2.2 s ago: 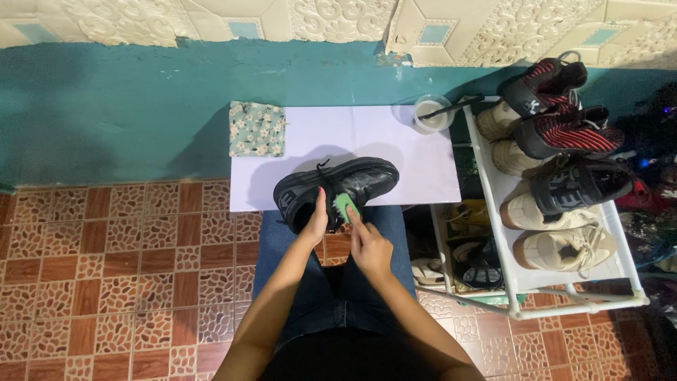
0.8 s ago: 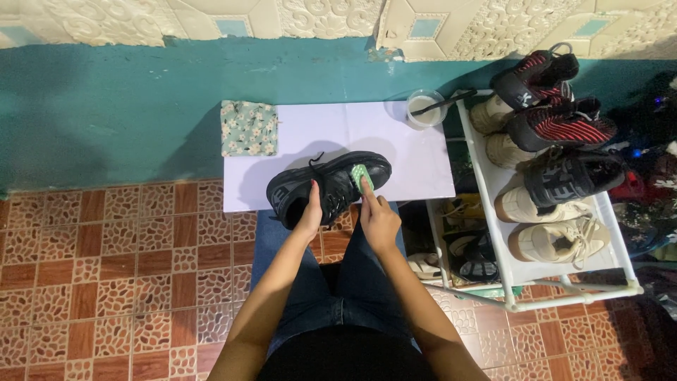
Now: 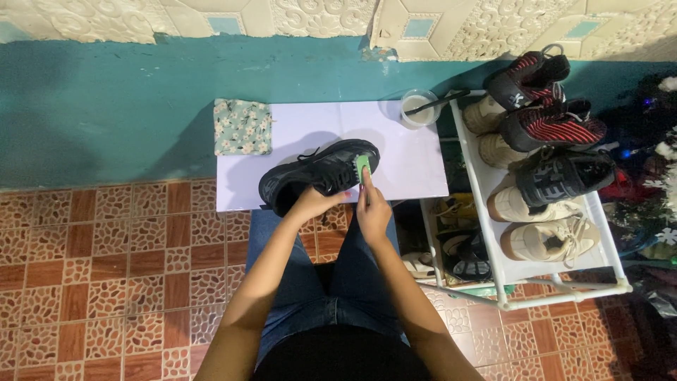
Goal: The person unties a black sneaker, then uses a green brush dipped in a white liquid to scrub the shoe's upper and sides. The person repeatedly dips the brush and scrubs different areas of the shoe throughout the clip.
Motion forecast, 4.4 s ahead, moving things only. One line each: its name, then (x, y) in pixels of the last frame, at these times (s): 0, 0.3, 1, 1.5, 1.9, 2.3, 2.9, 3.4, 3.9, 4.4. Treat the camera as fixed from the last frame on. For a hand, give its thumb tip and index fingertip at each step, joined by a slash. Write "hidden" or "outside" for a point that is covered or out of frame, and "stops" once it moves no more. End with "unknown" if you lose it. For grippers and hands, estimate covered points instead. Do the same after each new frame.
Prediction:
green scrub brush: (363, 170) (356, 180) (359, 167) (355, 171) (358, 154) (364, 155) (375, 161) (380, 184) (378, 183) (377, 158)
left hand: (351, 199)/(337, 173) (337, 172)/(331, 171) (331, 166)/(326, 167) (331, 160)/(324, 167) (331, 158)/(322, 167) (335, 163)/(322, 172) (337, 168)/(322, 174) stops
right hand: (364, 190)/(364, 170) (356, 200)/(356, 180) (362, 186)/(360, 166) (356, 191)/(355, 171) (360, 175)/(359, 153) (367, 176)/(365, 155) (376, 180)/(376, 160) (377, 201)/(382, 180) (374, 199)/(379, 178) (375, 179)/(377, 158)

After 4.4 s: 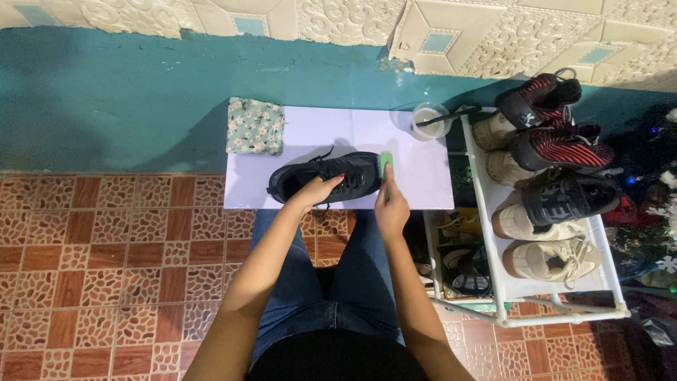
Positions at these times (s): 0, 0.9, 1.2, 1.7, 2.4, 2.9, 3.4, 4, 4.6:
green scrub brush: (386, 166) (391, 183) (419, 129) (422, 119) (451, 99) (434, 135) (406, 178) (400, 189) (377, 184)
left hand: (346, 176)/(334, 174) (344, 178)/(339, 176) (345, 179)/(335, 178) (325, 203)/(309, 184) (306, 192)/(299, 177) (327, 174)/(307, 179) (218, 92)/(248, 109) (323, 184)/(307, 175) (335, 159)/(326, 166)
right hand: (383, 186)/(387, 166) (390, 203)/(392, 183) (414, 147)/(417, 129) (425, 129)/(423, 120) (453, 117)/(455, 96) (430, 156)/(433, 142) (401, 199)/(400, 186) (389, 214)/(403, 184) (374, 202)/(386, 177)

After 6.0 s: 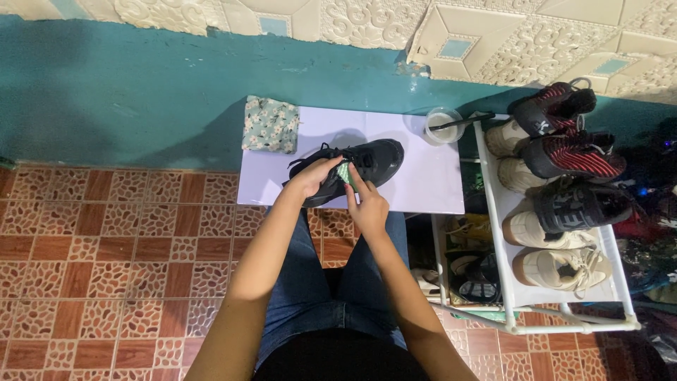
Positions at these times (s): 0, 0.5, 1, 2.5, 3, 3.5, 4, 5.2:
black lace-up sneaker: (345, 170) (345, 171) (343, 169) (339, 162) stops
green scrub brush: (347, 175) (351, 175) (350, 178) (329, 193) (329, 196) (333, 192) (341, 183) (337, 195)
left hand: (343, 155)/(335, 163) (345, 156)/(339, 164) (344, 155)/(339, 162) (346, 161)/(338, 165) (342, 162)/(335, 164) (332, 165)/(327, 167) (322, 162)/(325, 169) (322, 163)/(330, 169)
right hand: (348, 186)/(348, 165) (353, 186)/(352, 166) (350, 188)/(349, 168) (332, 203)/(328, 185) (328, 205)/(325, 189) (332, 203)/(329, 188) (339, 196)/(338, 178) (335, 202)/(333, 185)

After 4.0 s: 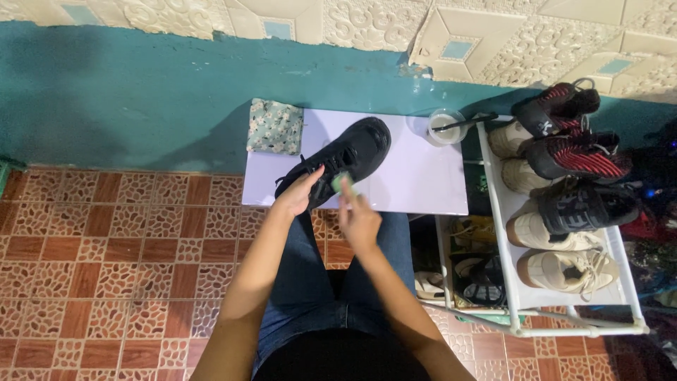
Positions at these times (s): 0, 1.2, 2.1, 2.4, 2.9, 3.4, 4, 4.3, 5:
green scrub brush: (343, 185) (339, 198) (345, 189) (344, 181) (356, 192) (349, 188) (352, 175) (352, 190) (365, 178)
left hand: (324, 165)/(327, 172) (324, 166)/(333, 172) (335, 184)/(337, 182) (337, 183)/(340, 179) (326, 189)/(325, 178) (328, 189)/(329, 179) (338, 193)/(339, 185) (333, 186)/(334, 178) (338, 193)/(339, 183)
right hand: (341, 198)/(340, 180) (337, 204)/(335, 188) (342, 198)/(342, 183) (340, 190)/(339, 173) (354, 198)/(353, 183) (346, 194)/(345, 178) (348, 185)/(349, 167) (351, 198)/(349, 183) (362, 185)/(361, 167)

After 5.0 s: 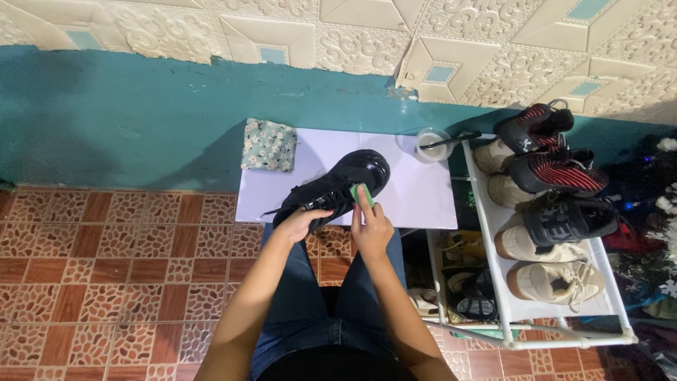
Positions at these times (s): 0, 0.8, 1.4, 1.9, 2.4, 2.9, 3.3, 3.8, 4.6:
black lace-up sneaker: (333, 189) (333, 190) (335, 189) (338, 189) (332, 185) (332, 196) (335, 191) (333, 208) (339, 218)
green scrub brush: (362, 197) (360, 211) (362, 205) (366, 209) (434, 145) (429, 151) (454, 125) (454, 127) (350, 231)
left hand: (335, 212)/(336, 202) (335, 210)/(333, 202) (337, 208)/(337, 202) (342, 206)/(341, 201) (349, 195)/(340, 194) (343, 213)/(325, 192) (323, 210)/(317, 206) (317, 206)/(300, 223) (320, 213)/(313, 226)
right hand: (359, 204)/(358, 187) (358, 219)/(357, 203) (359, 214)/(357, 198) (363, 217)/(366, 200) (431, 151)/(442, 147) (430, 156)/(434, 152) (453, 130)/(459, 120) (450, 139)/(461, 122) (357, 233)/(352, 221)

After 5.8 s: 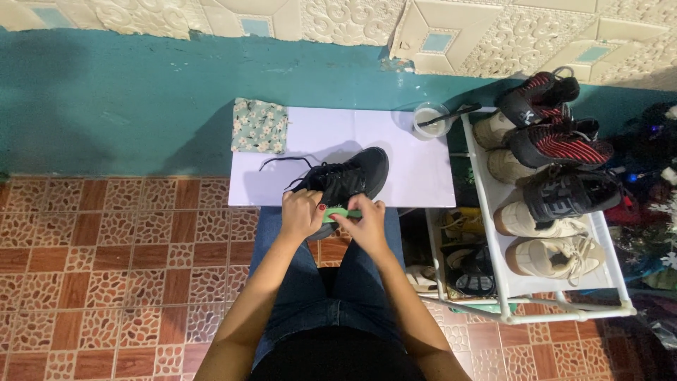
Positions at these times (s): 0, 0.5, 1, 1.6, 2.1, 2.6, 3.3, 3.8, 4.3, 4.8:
green scrub brush: (338, 215) (342, 208) (372, 188) (374, 193) (381, 194) (385, 193) (372, 195) (377, 191) (382, 180) (390, 175)
left hand: (325, 206)/(323, 200) (329, 207)/(325, 199) (338, 206)/(327, 204) (334, 199)/(318, 204) (335, 199)/(319, 206) (335, 199)/(318, 207) (339, 203)/(322, 209) (340, 206)/(325, 212) (341, 205)/(326, 211) (345, 211)/(330, 215)
right hand: (331, 219)/(350, 210) (338, 210)/(358, 207) (373, 189)/(389, 189) (383, 204)/(379, 182) (381, 205)/(381, 185) (385, 201)/(384, 185) (372, 209)/(373, 187) (376, 203)/(375, 183) (385, 191)/(384, 171) (394, 188)/(393, 169)

